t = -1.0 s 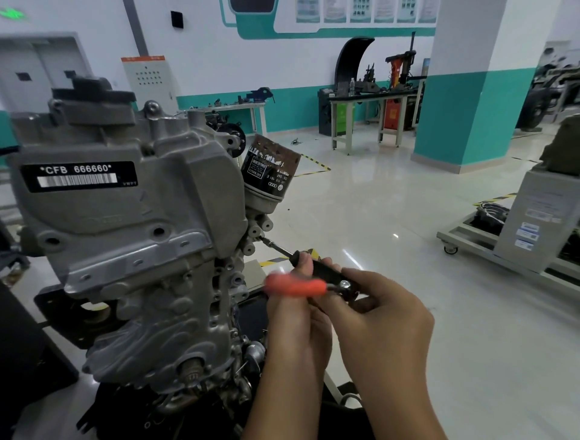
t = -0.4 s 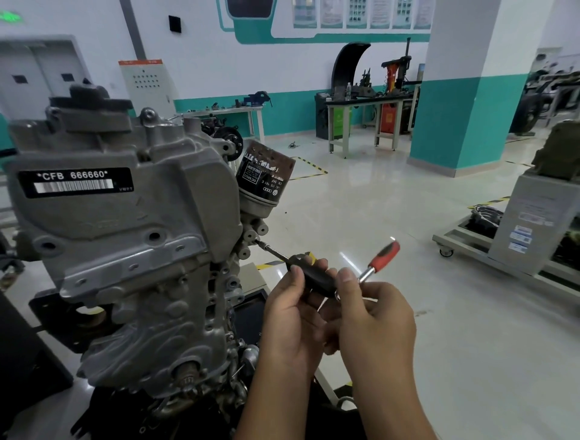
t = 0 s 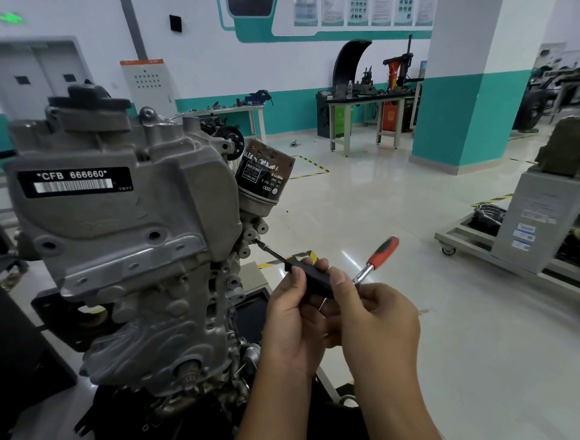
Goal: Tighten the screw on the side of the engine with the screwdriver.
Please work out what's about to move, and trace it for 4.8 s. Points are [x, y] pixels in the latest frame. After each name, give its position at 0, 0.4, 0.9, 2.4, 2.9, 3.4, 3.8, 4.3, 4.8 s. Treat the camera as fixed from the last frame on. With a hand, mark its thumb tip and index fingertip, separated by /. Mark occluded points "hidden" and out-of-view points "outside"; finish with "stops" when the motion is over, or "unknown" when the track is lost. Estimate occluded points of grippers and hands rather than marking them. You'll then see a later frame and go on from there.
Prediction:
black-handled screwdriver: [308, 273] [310, 275] [308, 268] [302, 281] [330, 284] [384, 314] outside hidden outside
red-handled ratchet wrench: [372, 264] [369, 250] [317, 291] [369, 279] [399, 267] [482, 261] [233, 380] outside outside
left hand: [305, 269]/[324, 267] [308, 274]/[322, 269] [311, 276]/[319, 269] [282, 259]/[303, 265] [276, 254]/[290, 253] [239, 305]/[253, 300] [66, 424]/[116, 387] unknown
right hand: [331, 273]/[337, 292] [328, 288]/[339, 298] [321, 306]/[334, 296] [336, 283]/[335, 310] [376, 285]/[372, 297] [470, 274]/[467, 304] [229, 378]/[191, 396] unknown

